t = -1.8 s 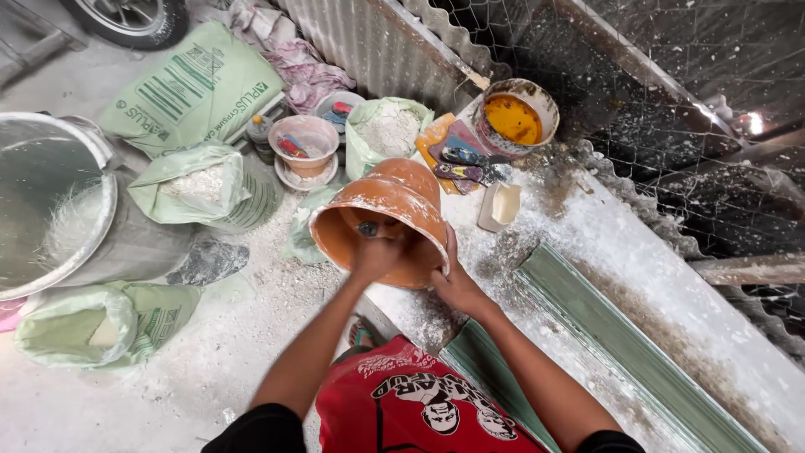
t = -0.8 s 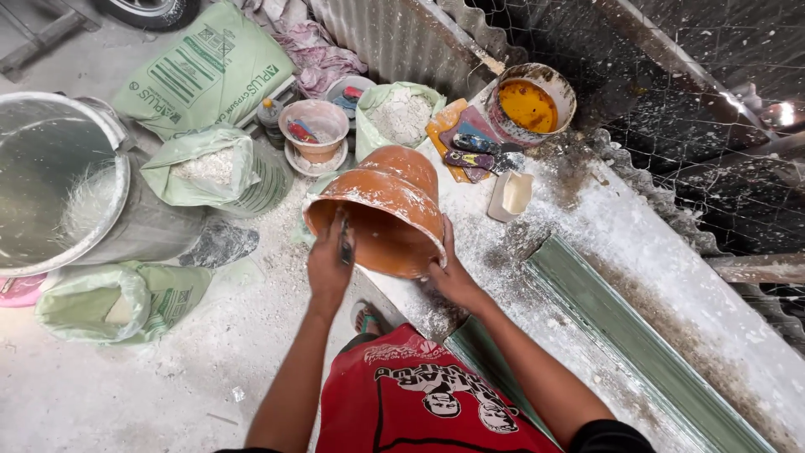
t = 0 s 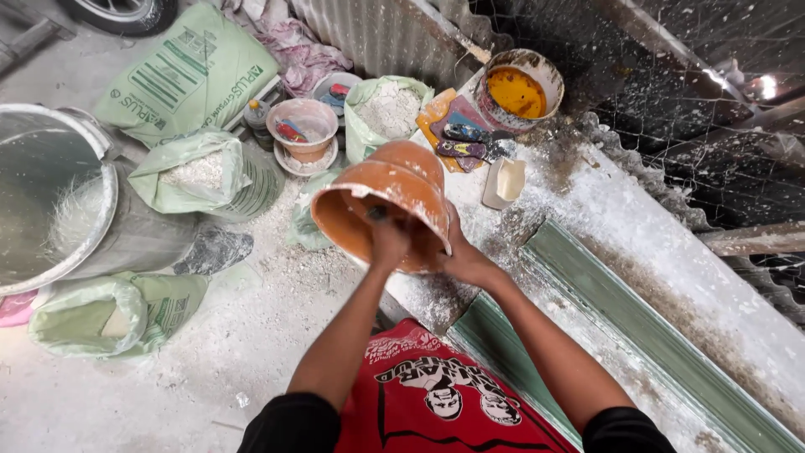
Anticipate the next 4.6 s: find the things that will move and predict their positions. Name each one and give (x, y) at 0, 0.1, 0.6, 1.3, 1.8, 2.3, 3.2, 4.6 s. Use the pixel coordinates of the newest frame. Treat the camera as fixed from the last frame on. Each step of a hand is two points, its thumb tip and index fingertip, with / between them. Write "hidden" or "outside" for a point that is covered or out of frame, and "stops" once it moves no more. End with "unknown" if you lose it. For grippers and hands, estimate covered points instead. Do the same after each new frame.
wooden-handled paintbrush: (389, 218) (393, 230) (383, 239) (396, 245) (384, 214) (394, 245) (394, 252) (348, 230)
left hand: (402, 224)/(391, 218) (408, 225)/(396, 216) (390, 245)/(397, 228) (393, 250)/(393, 229) (394, 225)/(388, 224) (394, 241)/(385, 222) (402, 250)/(397, 234) (360, 234)/(356, 213)
right hand: (436, 260)/(450, 199) (440, 260)/(453, 201) (442, 257)/(458, 207) (429, 264)/(452, 217) (444, 260)/(454, 202) (435, 261)/(448, 207) (432, 262)/(442, 222) (435, 254)/(450, 201)

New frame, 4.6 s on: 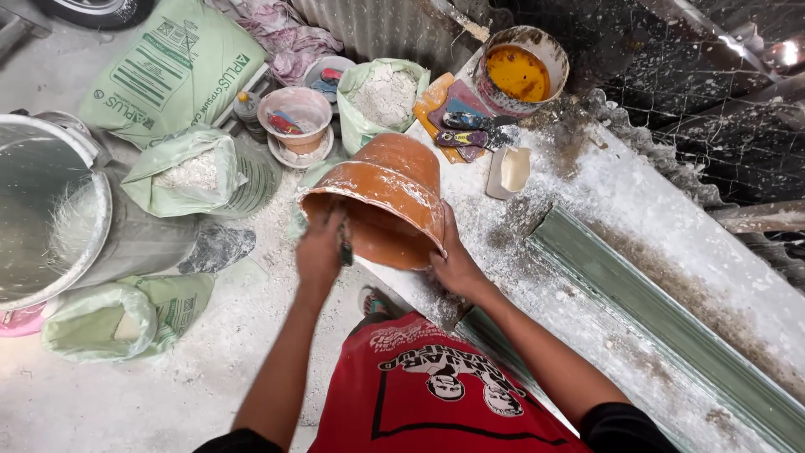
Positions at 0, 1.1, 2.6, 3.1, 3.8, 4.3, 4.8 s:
orange plastic flower pot: (379, 201) (384, 202) (381, 207) (386, 214) (414, 191) (462, 254) (446, 265)
wooden-handled paintbrush: (343, 234) (386, 193) (421, 206) (406, 219) (376, 154) (503, 52) (553, 63)
left hand: (356, 237)/(351, 216) (418, 182)/(418, 180) (407, 211)/(406, 203) (400, 210)/(421, 207) (384, 165)/(378, 167) (474, 83)/(473, 72) (531, 79)/(525, 87)
right hand: (435, 255)/(448, 200) (420, 150)/(409, 131) (384, 156)/(367, 141) (378, 162)/(361, 151) (461, 159)/(451, 133) (517, 284)/(524, 251) (502, 288)/(512, 257)

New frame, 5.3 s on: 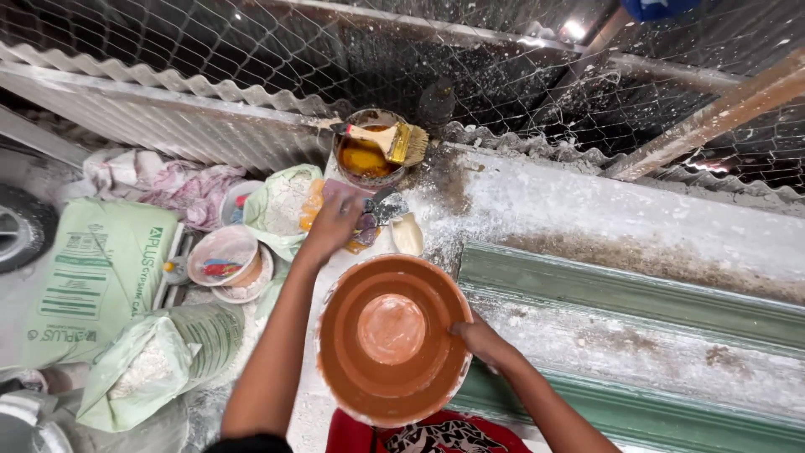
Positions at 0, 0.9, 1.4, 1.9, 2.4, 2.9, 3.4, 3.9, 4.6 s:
orange plastic flower pot: (392, 338) (599, 396) outside outside outside outside outside outside outside
left hand: (358, 202)/(358, 196) (587, 364)/(577, 330) outside outside outside outside outside outside outside
right hand: (452, 328)/(444, 309) (631, 447)/(633, 409) outside outside outside outside outside outside outside/(680, 447)

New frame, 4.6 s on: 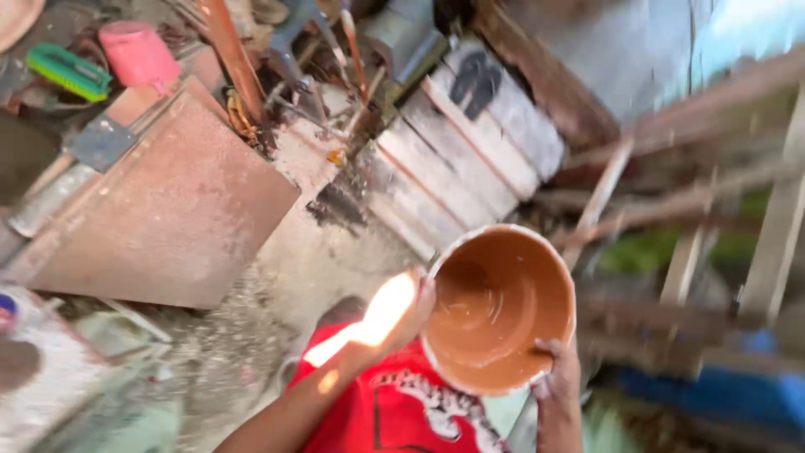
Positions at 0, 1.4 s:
orange plastic flower pot: (497, 310) (459, 260)
left hand: (434, 285)/(426, 289) (465, 325)/(439, 331)
right hand: (541, 346)/(552, 311) (497, 223)/(479, 210)

